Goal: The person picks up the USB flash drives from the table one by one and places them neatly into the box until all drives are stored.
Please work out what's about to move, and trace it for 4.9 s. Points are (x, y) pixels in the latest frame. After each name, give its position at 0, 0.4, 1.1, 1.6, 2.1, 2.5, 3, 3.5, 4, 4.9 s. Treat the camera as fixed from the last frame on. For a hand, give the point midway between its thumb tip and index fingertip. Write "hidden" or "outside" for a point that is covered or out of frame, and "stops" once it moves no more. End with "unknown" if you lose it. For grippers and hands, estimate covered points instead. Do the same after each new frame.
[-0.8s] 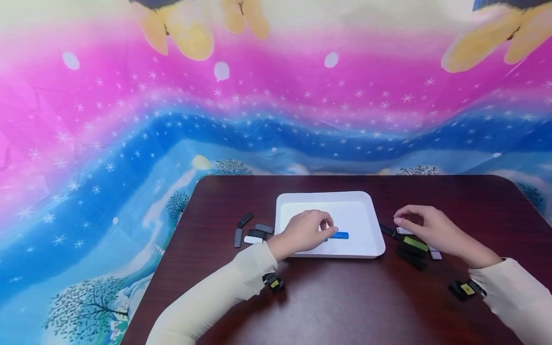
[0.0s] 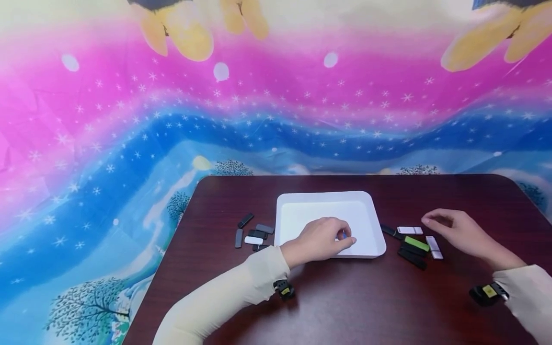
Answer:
white USB flash drive: (410, 230) (410, 230) (410, 230) (410, 229) (411, 230) (412, 228) (414, 225) (414, 220) (412, 217) (402, 214)
left hand: (355, 241) (367, 249) (378, 258) (378, 260) (381, 261) (384, 261) (385, 260) (384, 258) (379, 256) (370, 251)
right hand: (427, 221) (433, 228) (427, 230) (423, 231) (424, 233) (425, 232) (428, 228) (429, 225) (428, 221) (419, 218)

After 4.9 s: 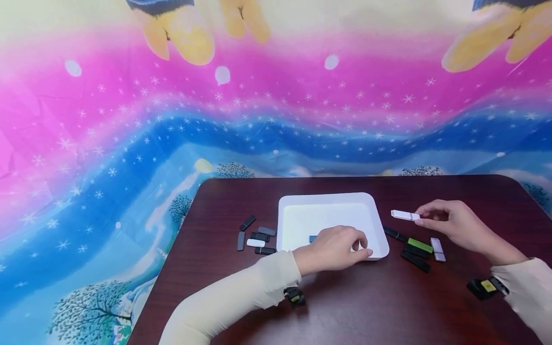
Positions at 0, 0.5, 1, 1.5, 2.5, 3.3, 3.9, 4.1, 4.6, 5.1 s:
white USB flash drive: (405, 216) (399, 217) (390, 216) (383, 218) (367, 217) (349, 220) (340, 223) (339, 224) (339, 228) (341, 230)
left hand: (373, 253) (364, 249) (354, 248) (347, 247) (334, 240) (327, 236) stops
right hand: (422, 220) (415, 220) (406, 220) (397, 222) (379, 222) (361, 222) (351, 225) (349, 226) (349, 230) (351, 232)

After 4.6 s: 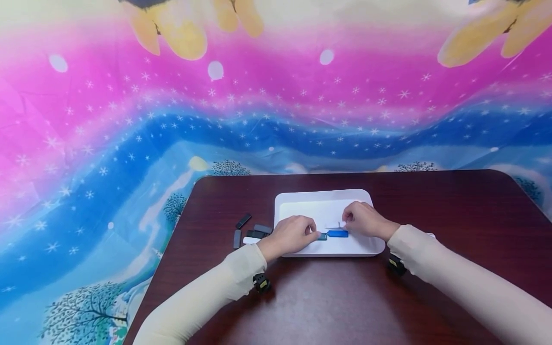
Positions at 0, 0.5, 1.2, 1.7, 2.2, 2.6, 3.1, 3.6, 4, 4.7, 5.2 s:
left hand: (321, 235) (321, 236) (322, 236) (320, 231) (315, 229) (309, 225) (294, 215) (276, 212) (261, 213) (242, 217) (240, 221)
right hand: (346, 227) (347, 228) (347, 228) (344, 220) (343, 220) (341, 222) (338, 224) (330, 224) (323, 227) (316, 229) (308, 231)

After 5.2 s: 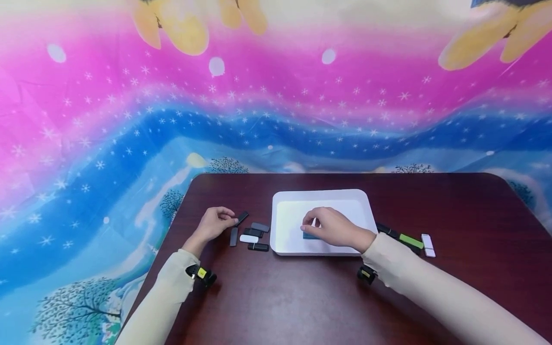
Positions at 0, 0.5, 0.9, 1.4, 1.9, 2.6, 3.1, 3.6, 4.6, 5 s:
black USB flash drive: (241, 218) (241, 218) (240, 217) (239, 218) (238, 218) (236, 212) (238, 207) (241, 205) (254, 199) (265, 198)
left hand: (238, 218) (238, 223) (238, 223) (236, 222) (236, 223) (234, 216) (236, 212) (239, 209) (254, 202) (262, 202)
right hand: (306, 230) (304, 231) (300, 230) (296, 231) (292, 232) (291, 232) (293, 231) (297, 230) (309, 225) (312, 224)

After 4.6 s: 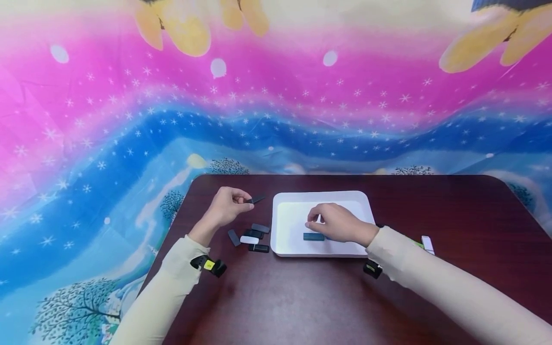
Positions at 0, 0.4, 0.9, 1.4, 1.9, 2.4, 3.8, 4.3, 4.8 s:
black USB flash drive: (254, 200) (266, 199) (276, 200) (288, 204) (300, 209) (305, 211) (310, 227) stops
left hand: (254, 203) (263, 203) (273, 204) (285, 207) (296, 212) (302, 215) (307, 228) stops
right hand: (310, 226) (313, 225) (319, 224) (324, 223) (329, 223) (332, 224) stops

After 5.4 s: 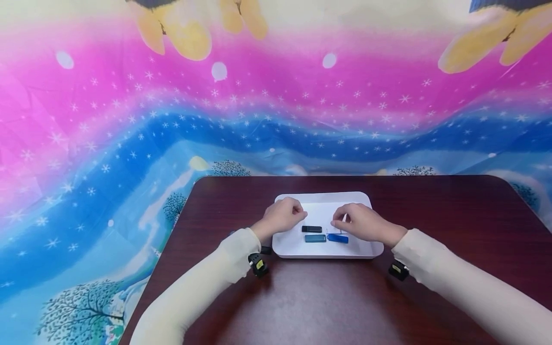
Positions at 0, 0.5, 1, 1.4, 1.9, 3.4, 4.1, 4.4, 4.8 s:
left hand: (307, 216) (308, 211) (314, 210) (322, 213) (337, 222) (357, 240) (375, 252) (381, 256) (381, 257)
right hand: (335, 225) (340, 221) (353, 214) (365, 212) (388, 215) (438, 253) (446, 251) (445, 251) (442, 251)

